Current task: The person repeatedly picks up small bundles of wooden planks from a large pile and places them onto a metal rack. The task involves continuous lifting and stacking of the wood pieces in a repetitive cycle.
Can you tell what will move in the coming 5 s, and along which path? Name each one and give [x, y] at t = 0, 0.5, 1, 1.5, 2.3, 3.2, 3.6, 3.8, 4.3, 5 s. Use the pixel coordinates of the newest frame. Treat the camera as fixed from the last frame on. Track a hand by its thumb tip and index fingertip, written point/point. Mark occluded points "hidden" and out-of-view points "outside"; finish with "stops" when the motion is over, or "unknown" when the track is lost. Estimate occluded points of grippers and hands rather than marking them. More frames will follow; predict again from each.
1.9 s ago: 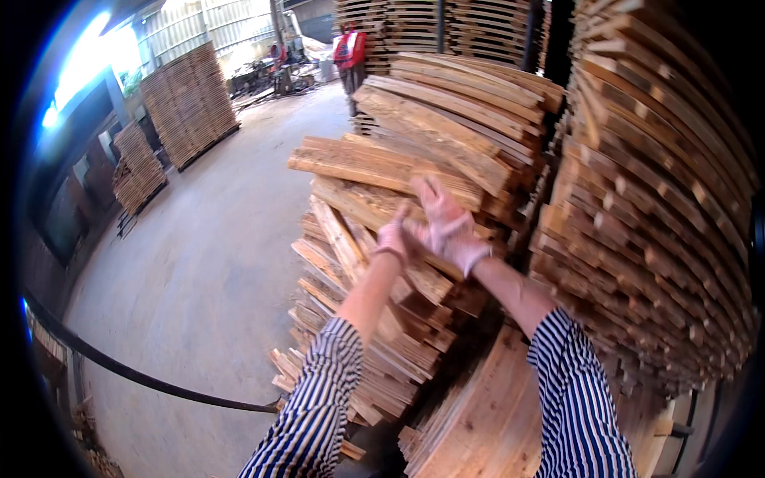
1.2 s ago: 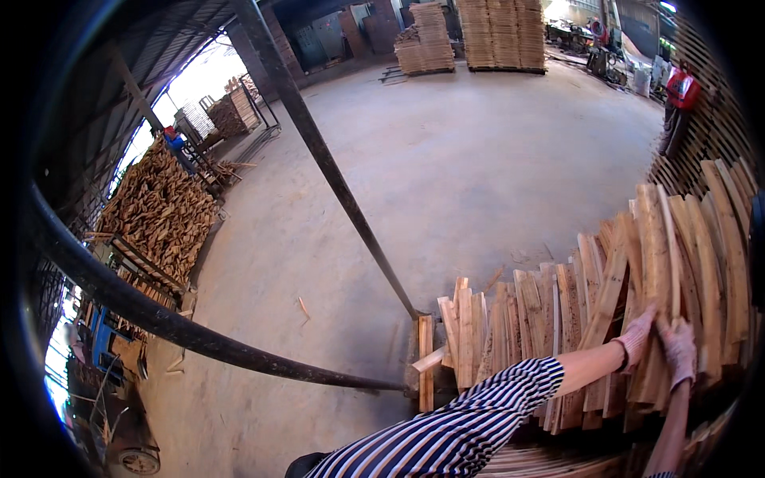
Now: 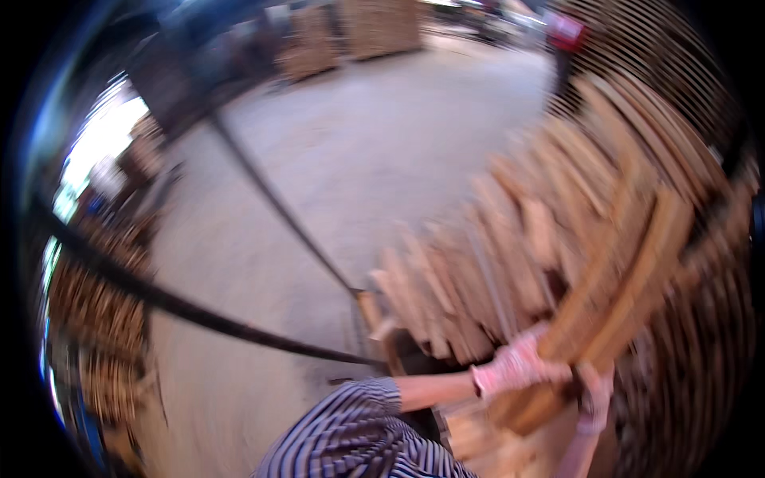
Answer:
bundle of wooden planks: [604, 305] [627, 388] outside outside outside outside outside outside hidden hidden
light wooden plank: hidden hidden hidden hidden hidden hidden hidden hidden outside [506, 461]
left hand: [564, 374]/[564, 332] [585, 426]/[607, 393] outside outside outside outside outside outside outside outside/[518, 466]
right hand: [579, 366]/[588, 344] [571, 431]/[586, 410] outside outside outside outside outside outside outside outside

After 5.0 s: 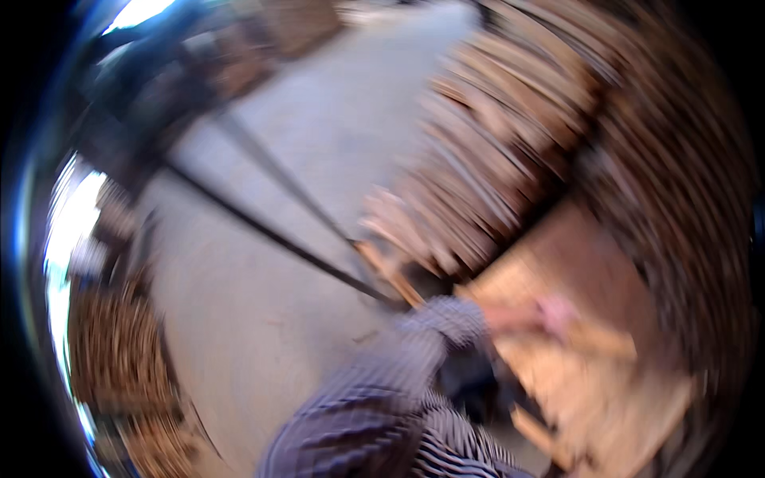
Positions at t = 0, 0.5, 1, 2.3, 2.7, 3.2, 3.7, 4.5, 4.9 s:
light wooden plank: [556, 323] [511, 306] [516, 308] [506, 314] [480, 276] [506, 333] stops
narrow wooden plank: [550, 445] [520, 432] [617, 449] hidden hidden hidden [645, 399] stops
brown wooden plank: hidden hidden hidden hidden hidden [452, 162] [514, 210] [554, 232] [556, 230]
brown wooden plank: hidden hidden hidden hidden [463, 70] [453, 108] [569, 211] [664, 335] [650, 316]
left hand: [557, 338]/[570, 317] [514, 328]/[540, 305] [515, 325]/[541, 302] [530, 321]/[533, 310] [520, 268]/[520, 254] [458, 124]/[477, 132] [551, 193]/[555, 203] [582, 246]/[603, 224] [601, 261]/[614, 239]
right hand: [566, 439]/[569, 434] [525, 429]/[521, 424] [592, 443]/[613, 444] [553, 227]/[569, 184] [529, 107]/[502, 80] [510, 192]/[516, 144] [564, 229]/[584, 207] [664, 338]/[672, 310] [662, 331]/[668, 308]

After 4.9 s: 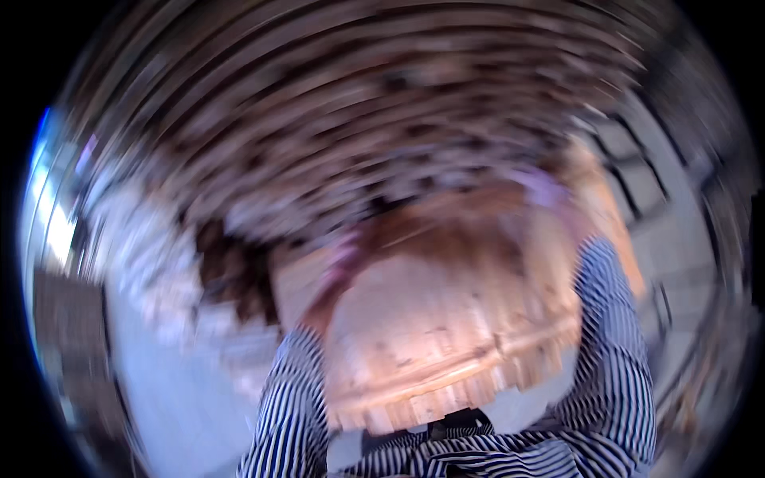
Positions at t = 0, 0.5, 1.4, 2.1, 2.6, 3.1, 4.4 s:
brown wooden plank: [359, 245] [381, 228] stops
brown wooden plank: [508, 194] [541, 181] stops
bundle of wooden planks: hidden [163, 285] [147, 301] [153, 298] [161, 312] [156, 361] [346, 347]
left hand: [399, 259]/[390, 219] [277, 272]/[242, 260] [164, 303]/[182, 286] [172, 280]/[186, 269] [178, 309]/[190, 301] [168, 364]/[183, 353] [342, 329]/[339, 315]
right hand: [532, 195]/[514, 172] [340, 292]/[321, 251] [211, 291]/[207, 268] [161, 222]/[154, 194] [215, 313]/[222, 286] [185, 360]/[194, 339] [419, 326]/[438, 267]

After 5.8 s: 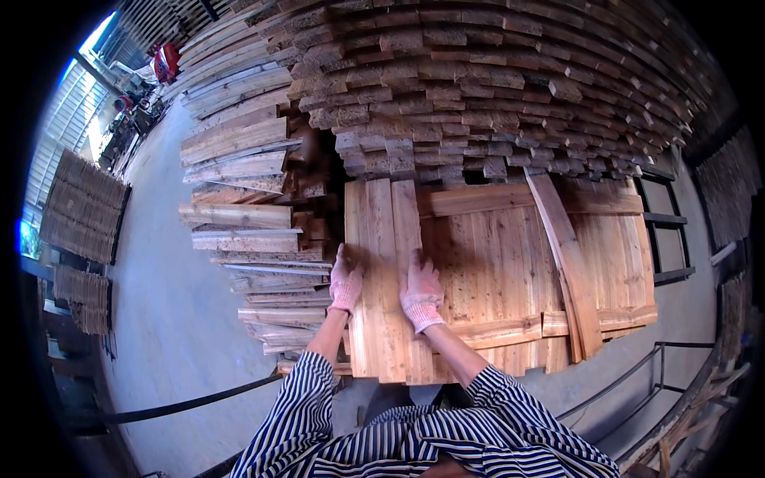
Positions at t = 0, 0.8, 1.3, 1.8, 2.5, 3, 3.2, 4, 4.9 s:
bundle of wooden planks: [385, 277] [402, 266] [396, 270] [404, 271] [393, 269] stops
pair of wooden planks: [565, 263] [579, 261] [571, 267] [511, 263] hidden hidden hidden hidden hidden
thick bundle of wooden planks: hidden hidden hidden [256, 151] [256, 151] [243, 171] [230, 190] [265, 210] [308, 135]
left hand: [361, 265]/[343, 242] [373, 265]/[366, 260] [370, 263]/[362, 263] [385, 265]/[378, 263] [300, 194]/[286, 190] [236, 189]/[247, 191] [242, 187]/[255, 186] [254, 212]/[273, 207] [324, 261]/[306, 197]
right hand: [401, 276]/[417, 249] [561, 261]/[573, 233] [432, 250]/[448, 226] [495, 256]/[513, 236] [307, 131]/[325, 106] [282, 208]/[307, 195] [261, 185]/[273, 174] unknown

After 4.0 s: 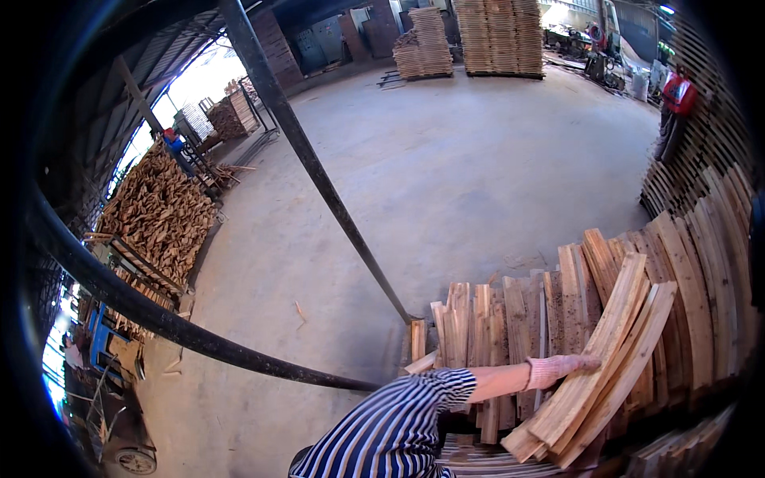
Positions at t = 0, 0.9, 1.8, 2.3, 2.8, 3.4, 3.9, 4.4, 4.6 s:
thick bundle of wooden planks: [598, 364] hidden outside outside outside outside outside outside outside
left hand: [599, 365]/[599, 368] outside outside outside outside outside outside outside outside

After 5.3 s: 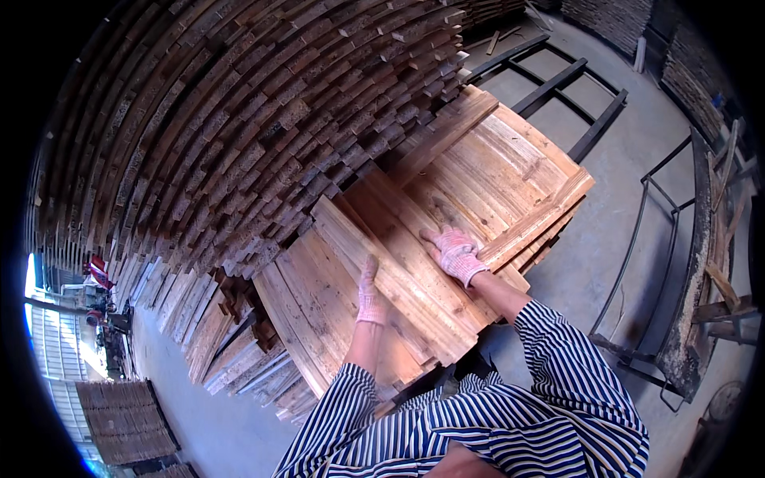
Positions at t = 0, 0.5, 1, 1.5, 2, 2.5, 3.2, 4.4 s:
thick bundle of wooden planks: [394, 281] [420, 250] [427, 236] [417, 234] [429, 232] [364, 265] stops
bundle of orange wooden planks: hidden hidden hidden hidden [211, 346] [211, 346] [216, 351] [214, 381]
left hand: [368, 257]/[381, 254] [383, 241]/[407, 231] [396, 228]/[414, 225] [408, 216]/[436, 210] [471, 272]/[448, 220] [242, 342]/[242, 368] [245, 340]/[258, 364] [227, 385]/[239, 366]
right hand: [427, 253]/[426, 234] [443, 236]/[444, 207] [429, 238]/[432, 209] [437, 227]/[437, 201] [480, 194]/[479, 173] [325, 285]/[305, 254] [244, 324]/[223, 314] [264, 391]/[252, 357]

